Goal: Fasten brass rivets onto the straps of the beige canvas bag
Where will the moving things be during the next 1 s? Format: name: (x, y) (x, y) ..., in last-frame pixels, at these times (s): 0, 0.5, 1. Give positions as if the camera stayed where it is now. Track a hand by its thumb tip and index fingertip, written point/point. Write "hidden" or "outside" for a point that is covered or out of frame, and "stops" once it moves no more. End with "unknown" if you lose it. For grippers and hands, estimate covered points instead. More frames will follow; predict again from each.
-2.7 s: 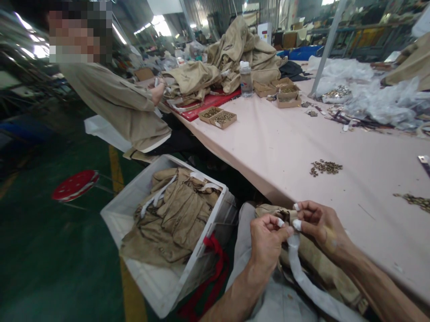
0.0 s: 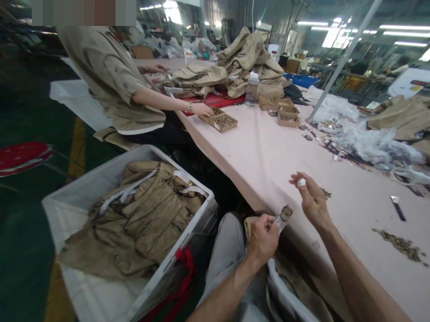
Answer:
beige canvas bag with white-wrapped strap: (299, 279) (301, 307) (291, 317)
left hand: (278, 222)/(277, 225) (270, 234)/(269, 234) (240, 274)/(236, 277)
right hand: (300, 185)/(295, 175) (311, 269)/(303, 248) unknown

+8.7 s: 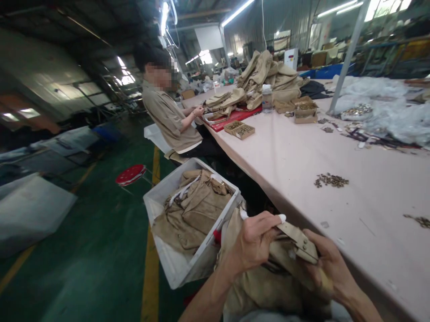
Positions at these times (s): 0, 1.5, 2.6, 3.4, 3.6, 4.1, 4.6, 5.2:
beige canvas bag with white-wrapped strap: (275, 282) (312, 234) (296, 236) (289, 256) (285, 261) (280, 261) (279, 255) (279, 252)
small brass rivet post: hidden hidden (333, 177) (321, 217) (313, 226) (317, 236) (318, 232) (317, 228)
left hand: (277, 231)/(289, 220) (324, 217)/(318, 222) (307, 215)/(304, 220) (304, 231)/(305, 226) (305, 232)/(304, 226) (309, 239)/(313, 236) (313, 242)/(318, 240) (312, 239)/(318, 234)
right hand: (299, 254)/(305, 258) (378, 205)/(375, 207) (329, 178)/(337, 183) (329, 227)/(325, 224) (323, 235)/(317, 232) (328, 245)/(321, 241) (325, 239)/(330, 247) (319, 238)/(329, 241)

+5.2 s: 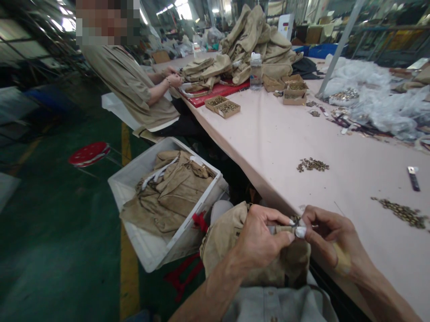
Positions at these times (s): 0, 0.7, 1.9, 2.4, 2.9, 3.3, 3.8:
beige canvas bag with white-wrapped strap: (255, 252) (252, 240) (287, 209) (284, 205) (253, 235) stops
small brass rivet post: (298, 223) (289, 221) hidden hidden hidden hidden hidden
small brass rivet cap: hidden hidden hidden outside (420, 219) (322, 225) (317, 223)
left hand: (293, 238)/(299, 232) (284, 225)/(289, 229) (312, 221)/(311, 222) (311, 215)/(310, 210) (312, 229)/(312, 225) (311, 225)/(313, 219) (312, 227)/(316, 223)
right hand: (299, 235)/(309, 237) (298, 229)/(292, 223) (380, 218)/(375, 212) outside (417, 219)/(429, 228) (328, 235)/(325, 228) (324, 233)/(318, 227)

